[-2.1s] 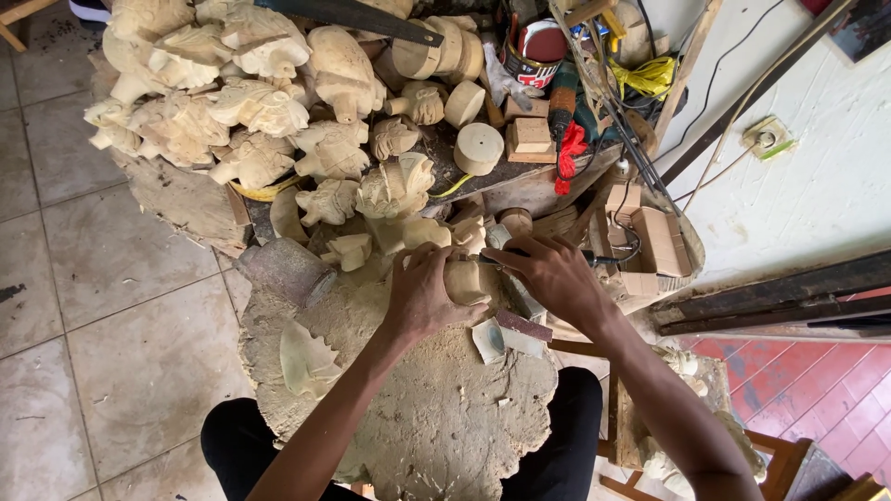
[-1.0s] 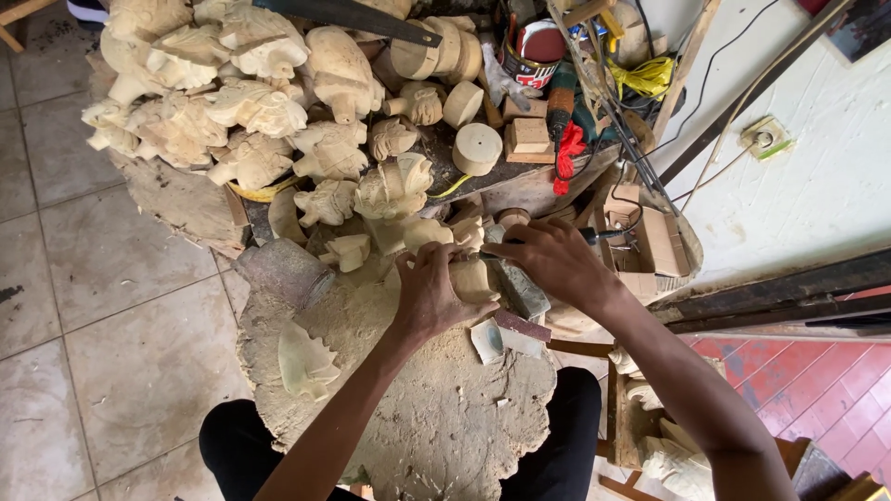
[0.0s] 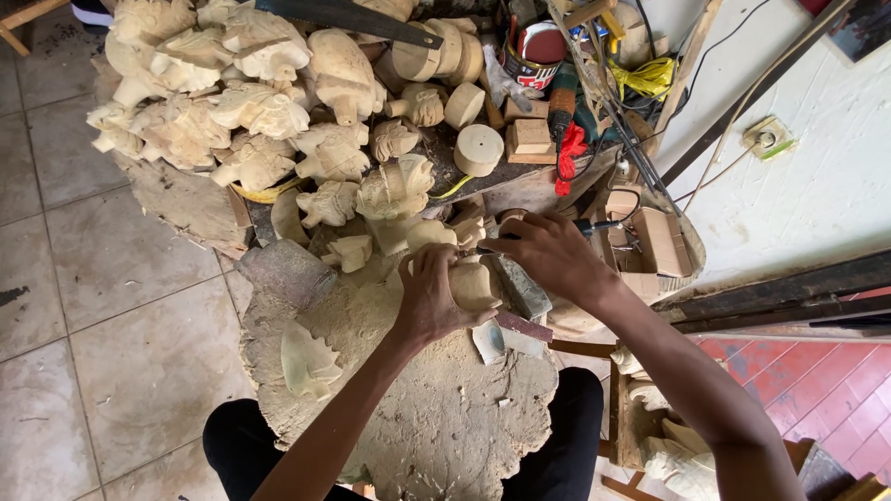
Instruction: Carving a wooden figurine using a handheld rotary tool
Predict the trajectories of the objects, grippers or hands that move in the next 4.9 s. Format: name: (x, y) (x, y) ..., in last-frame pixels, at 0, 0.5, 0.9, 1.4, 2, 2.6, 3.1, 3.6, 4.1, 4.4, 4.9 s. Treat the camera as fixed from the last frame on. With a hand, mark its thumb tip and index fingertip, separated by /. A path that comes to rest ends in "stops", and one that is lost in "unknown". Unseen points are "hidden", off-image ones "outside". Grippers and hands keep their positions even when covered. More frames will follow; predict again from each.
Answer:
black corded rotary tool: (526, 239) (520, 260) (526, 260) (525, 247) (518, 233) (525, 233) (522, 236) (520, 240) (517, 250) (518, 254) (516, 246)
left hand: (487, 311)/(458, 258) (446, 328)/(439, 258) (450, 318)/(446, 245) (462, 308)/(444, 254) (466, 310)/(449, 251) (467, 309)/(450, 251) (463, 310)/(447, 251) (462, 313)/(447, 253) stops

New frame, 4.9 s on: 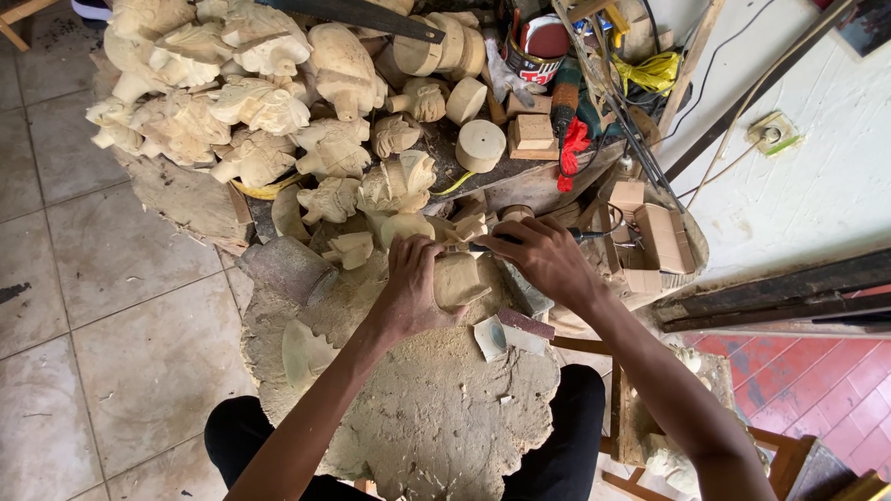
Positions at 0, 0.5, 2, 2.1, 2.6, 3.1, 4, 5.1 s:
black corded rotary tool: (518, 244) (518, 252) (512, 266) (512, 266) (512, 264) (519, 269) (506, 285) (504, 284)
left hand: (458, 313)/(445, 252) (456, 315)/(444, 250) (453, 313)/(438, 249) (452, 314)/(437, 250) (451, 312)/(435, 248) (460, 310)/(426, 246) (458, 316)/(455, 246) (451, 313)/(448, 248)
right hand: (495, 253)/(483, 242) (497, 259)/(484, 246) (496, 268)/(483, 247) (498, 268)/(482, 246) (499, 266)/(481, 243) (499, 266)/(492, 241) (490, 284)/(479, 259) (491, 283)/(478, 259)

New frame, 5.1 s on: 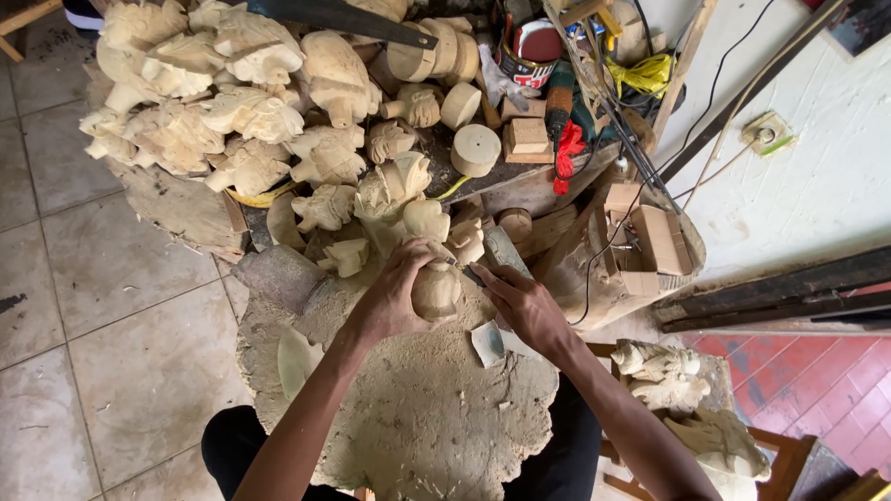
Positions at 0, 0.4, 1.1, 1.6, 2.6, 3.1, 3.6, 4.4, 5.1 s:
pale wooden figurine: (433, 264) (432, 264) (432, 266) (431, 267) (433, 272) (436, 265) (444, 265) (435, 269) (445, 281)
black corded rotary tool: (498, 292) (498, 294) (499, 293) (495, 298) (498, 305) (501, 301) (491, 292) (487, 308) (477, 322)
left hand: (446, 322)/(441, 257) (439, 323)/(440, 257) (441, 325)/(436, 261) (437, 327)/(433, 263) (444, 335)/(435, 268) (448, 310)/(420, 240) (440, 310)/(425, 239) (419, 313)/(412, 252) (443, 323)/(424, 264)
right hand: (485, 292)/(471, 268) (483, 294)/(469, 271) (482, 291)/(469, 269) (478, 297)/(467, 275) (487, 305)/(474, 282) (493, 302)/(479, 276) (482, 298)/(466, 282) (473, 311)/(459, 293) (464, 326)/(450, 311)

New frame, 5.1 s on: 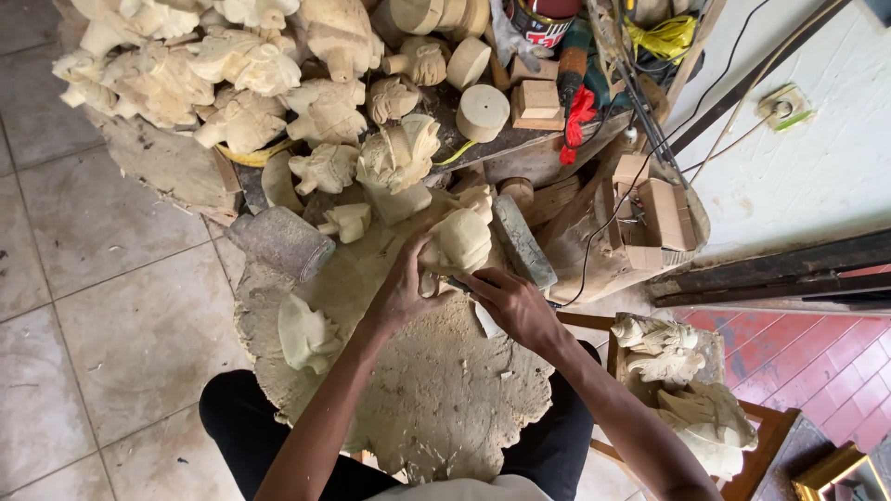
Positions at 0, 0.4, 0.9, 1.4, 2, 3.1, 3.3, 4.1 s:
right hand: (473, 296)/(460, 280) (471, 293)/(452, 280) (480, 296)/(458, 287) (469, 291)/(447, 284) (468, 296)/(448, 290) (460, 293)/(437, 279) stops

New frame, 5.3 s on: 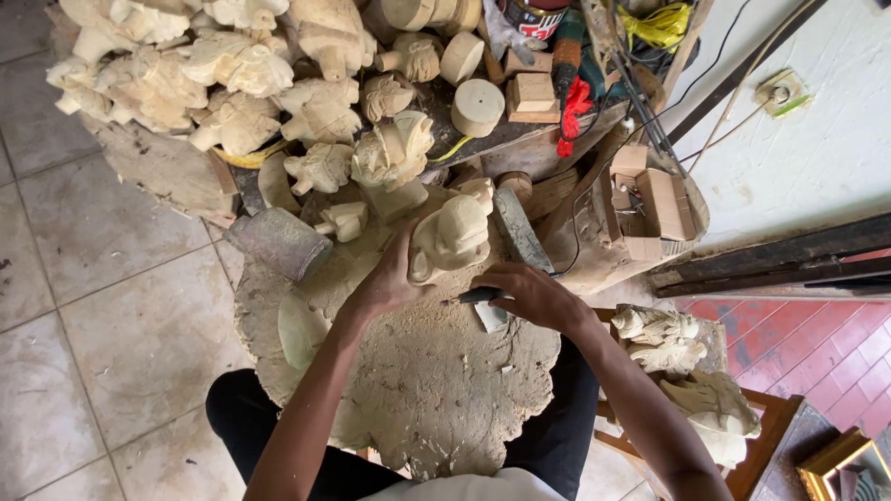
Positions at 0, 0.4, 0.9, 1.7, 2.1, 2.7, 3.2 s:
left hand: (438, 290)/(423, 217) (437, 287)/(419, 223) (434, 284)/(420, 222) (433, 285)/(419, 223) (434, 286)/(423, 220) (436, 285)/(425, 218) (422, 261)/(427, 204)
right hand: (487, 305)/(466, 284) (478, 307)/(459, 296) (476, 298)/(456, 283) (485, 303)/(466, 286) (504, 300)/(462, 286) (507, 305)/(461, 287) (487, 305)/(466, 273)

